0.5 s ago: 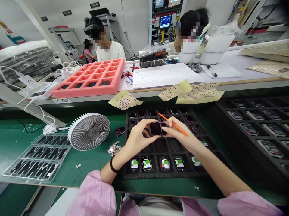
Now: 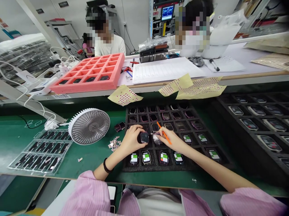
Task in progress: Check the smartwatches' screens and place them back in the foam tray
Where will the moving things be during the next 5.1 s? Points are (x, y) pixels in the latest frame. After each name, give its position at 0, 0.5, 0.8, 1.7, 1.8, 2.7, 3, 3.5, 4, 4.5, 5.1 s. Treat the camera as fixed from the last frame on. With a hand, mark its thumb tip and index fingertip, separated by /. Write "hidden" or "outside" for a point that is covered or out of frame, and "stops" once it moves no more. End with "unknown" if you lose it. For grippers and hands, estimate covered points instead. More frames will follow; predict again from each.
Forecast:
orange stick tool: (164, 133) (212, 133) (210, 131) (174, 117) (174, 116) (172, 116) stops
purple smartwatch: (187, 139) (187, 139) (189, 138) (152, 125) (152, 123) (153, 122) (153, 120) (152, 118) (151, 119) (151, 121) (153, 119)
purple smartwatch: (202, 138) (202, 138) (206, 137) (167, 124) (163, 122) (163, 120) (167, 119) (164, 117) (164, 117) (166, 119) (164, 117)
left hand: (146, 143)/(145, 133) (181, 143)/(179, 136) (187, 144)/(185, 134) (154, 120)/(155, 119) (153, 118)/(154, 118) (155, 121)/(155, 117) (154, 131)/(155, 115) (155, 124)/(153, 114) (152, 119)/(153, 115) (151, 116)/(153, 117) (155, 124)/(154, 115)
right hand: (156, 135)/(162, 136) (204, 132)/(205, 134) (200, 131)/(200, 131) (164, 118)/(164, 118) (164, 116)/(162, 116) (163, 121)/(162, 116) (167, 128)/(164, 115) (163, 126)/(163, 115) (164, 120)/(163, 114) (166, 115)/(164, 115) (164, 122)/(163, 114)

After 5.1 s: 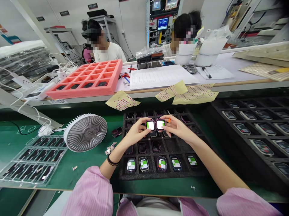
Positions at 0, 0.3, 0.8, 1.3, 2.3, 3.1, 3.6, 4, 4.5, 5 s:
purple smartwatch: (160, 124) (161, 126) (162, 128) (162, 127) (162, 126) (162, 125) (161, 124) (166, 126) (163, 124) (165, 123)
right hand: (161, 127)/(161, 120) (160, 126)/(161, 121) (159, 126)/(161, 122) (160, 126)/(161, 122) (161, 125)/(161, 121) (162, 123)/(162, 120) (161, 129)/(161, 120) (164, 119)/(164, 120) (164, 122)/(161, 119) (163, 128)/(163, 119)

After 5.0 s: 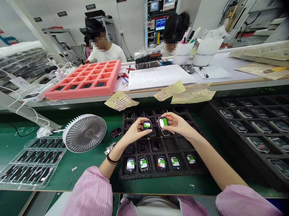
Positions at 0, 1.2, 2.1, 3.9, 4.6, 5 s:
orange stick tool: (170, 117) (166, 121) (163, 128) (196, 140) (248, 159) (249, 166)
purple smartwatch: (147, 125) (151, 127) (153, 137) (151, 135) (171, 142) (180, 140)
purple smartwatch: (163, 122) (159, 127) (159, 135) (157, 133) (176, 144) (184, 142)
left hand: (152, 131)/(149, 122) (155, 134)/(153, 122) (161, 142)/(160, 128) (159, 141)/(157, 127) (177, 152)/(172, 140) (192, 150)/(180, 137)
right hand: (161, 127)/(162, 118) (160, 121)/(157, 121) (157, 141)/(153, 129) (191, 139)/(174, 140) (236, 146)/(229, 151) (244, 154)/(220, 151)

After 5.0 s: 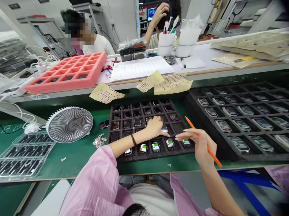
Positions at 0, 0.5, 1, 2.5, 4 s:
orange stick tool: (203, 141) (134, 149) (130, 146) (143, 117) (143, 121)
purple smartwatch: (161, 128) (150, 134) stops
purple smartwatch: (128, 151) (117, 152) (115, 152) (127, 121) (128, 123)
white smartwatch: (127, 150) (127, 150) (125, 152) (138, 119) (138, 123)
left hand: (170, 135)/(162, 125) (111, 158)/(113, 150) (113, 158)/(115, 148) (129, 122)/(129, 116) (130, 127)/(130, 118)
right hand: (201, 132)/(185, 132) (129, 151)/(126, 147) (124, 146)/(121, 146) (137, 122)/(136, 115) (138, 127)/(136, 119)

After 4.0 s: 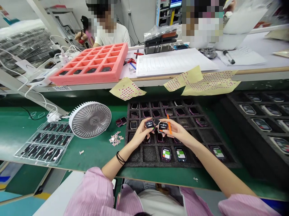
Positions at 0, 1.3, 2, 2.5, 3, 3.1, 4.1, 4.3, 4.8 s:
left hand: (154, 129)/(152, 118) (152, 126)/(152, 119) (150, 124)/(153, 121) (151, 124)/(153, 120) (150, 124)/(153, 120) (150, 124)/(153, 121) (155, 129)/(155, 121) (156, 129)/(154, 121) (152, 125)/(152, 117)
right hand: (163, 131)/(160, 121) (163, 130)/(159, 122) (163, 131)/(158, 123) (164, 126)/(159, 124) (165, 124)/(160, 123) (165, 124)/(160, 124) (162, 129)/(160, 123) (162, 130)/(160, 123) (164, 127)/(160, 120)

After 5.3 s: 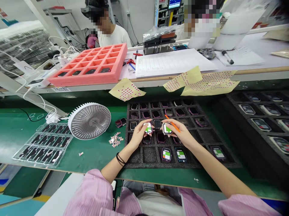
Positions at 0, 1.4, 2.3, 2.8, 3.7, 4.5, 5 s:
orange stick tool: (173, 124) (170, 125) (173, 124) (171, 123) (171, 131) stops
purple smartwatch: (148, 127) (146, 125) (148, 125) (148, 123) (157, 136) (157, 138) (157, 140)
white smartwatch: (167, 128) (165, 126) (166, 126) (166, 125) (165, 135) (164, 136) (165, 138)
left hand: (149, 123)/(152, 120) (154, 128)/(150, 118) (151, 125)/(150, 118) (155, 130)/(149, 115) (166, 145)/(166, 127) (167, 147)/(163, 128) (169, 150)/(168, 130)
right hand: (165, 124)/(162, 123) (162, 131)/(159, 120) (166, 124)/(160, 119) (162, 129)/(160, 119) (166, 140)/(158, 127) (162, 141)/(156, 127) (160, 143)/(155, 128)

